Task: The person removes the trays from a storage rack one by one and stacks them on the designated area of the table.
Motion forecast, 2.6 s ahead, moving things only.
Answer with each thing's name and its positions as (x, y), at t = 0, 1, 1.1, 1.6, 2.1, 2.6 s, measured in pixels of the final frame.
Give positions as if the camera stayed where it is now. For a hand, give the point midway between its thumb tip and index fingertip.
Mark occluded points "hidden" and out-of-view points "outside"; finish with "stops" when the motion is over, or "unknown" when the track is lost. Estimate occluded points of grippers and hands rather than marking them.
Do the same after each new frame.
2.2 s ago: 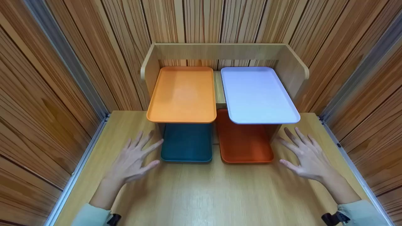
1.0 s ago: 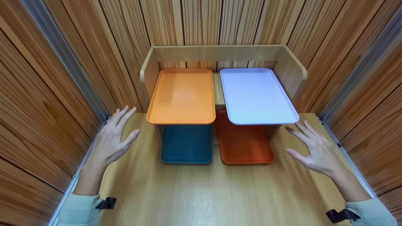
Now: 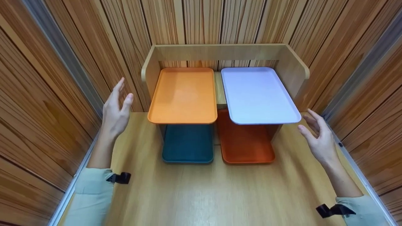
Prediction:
left hand: (131, 86) (142, 71) (144, 71) (152, 72) (153, 74) (152, 75)
right hand: (306, 118) (302, 113) (300, 113) (293, 112) stops

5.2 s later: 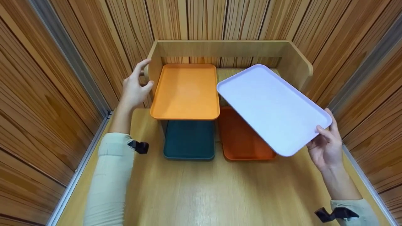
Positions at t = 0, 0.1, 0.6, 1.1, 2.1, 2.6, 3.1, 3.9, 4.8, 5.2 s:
lavender plastic tray: (272, 108) (273, 110) (277, 117) (280, 124) (268, 146) (255, 155) (247, 161) (231, 173) (223, 183) (221, 187)
right hand: (325, 118) (327, 117) (332, 118) (334, 122) (317, 135) (301, 140) (289, 143) (269, 150) (258, 160) (257, 164)

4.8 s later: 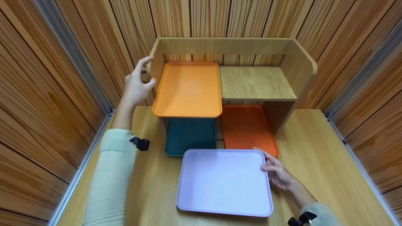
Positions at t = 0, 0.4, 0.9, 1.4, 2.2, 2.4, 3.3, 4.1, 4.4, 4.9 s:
lavender plastic tray: (225, 181) (223, 185) (224, 187) stops
right hand: (260, 158) (259, 162) (258, 163) (257, 166) (257, 172) (257, 172) (257, 166) (253, 146) (250, 141) (248, 126)

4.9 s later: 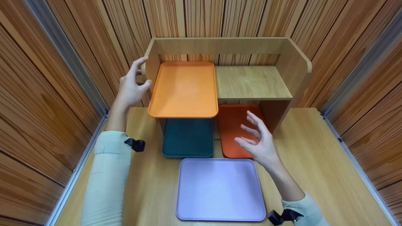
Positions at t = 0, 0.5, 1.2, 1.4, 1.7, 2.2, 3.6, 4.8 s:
light orange plastic tray: (185, 89) (185, 89) (185, 89) (185, 89) (185, 89) (185, 88) (189, 92) (210, 94)
right hand: (244, 126) (239, 115) (227, 105) (225, 103) (219, 102) (215, 102) (220, 105) (246, 105)

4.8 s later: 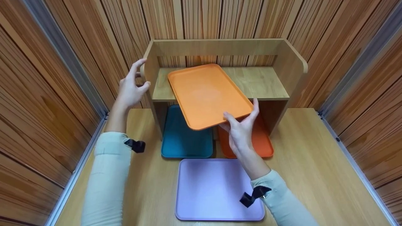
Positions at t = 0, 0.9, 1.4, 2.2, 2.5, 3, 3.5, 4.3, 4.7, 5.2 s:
light orange plastic tray: (209, 95) (217, 98) (222, 99) (230, 101) (232, 102) (229, 109) (231, 113) (230, 125) (230, 135) (228, 145)
right hand: (243, 105) (257, 108) (263, 109) (275, 108) (279, 107) (278, 109) (280, 110) (280, 116) (278, 122) (275, 129)

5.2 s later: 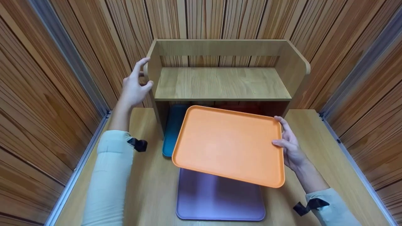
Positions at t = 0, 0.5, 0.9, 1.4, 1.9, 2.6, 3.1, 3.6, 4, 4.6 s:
light orange plastic tray: (230, 144) (229, 155) (227, 164) (228, 169) (227, 175) (226, 182) (223, 186) (223, 186) stops
right hand: (277, 130) (271, 137) (268, 144) (266, 149) (263, 154) (260, 160) (256, 163) (256, 160) (257, 163) (255, 167)

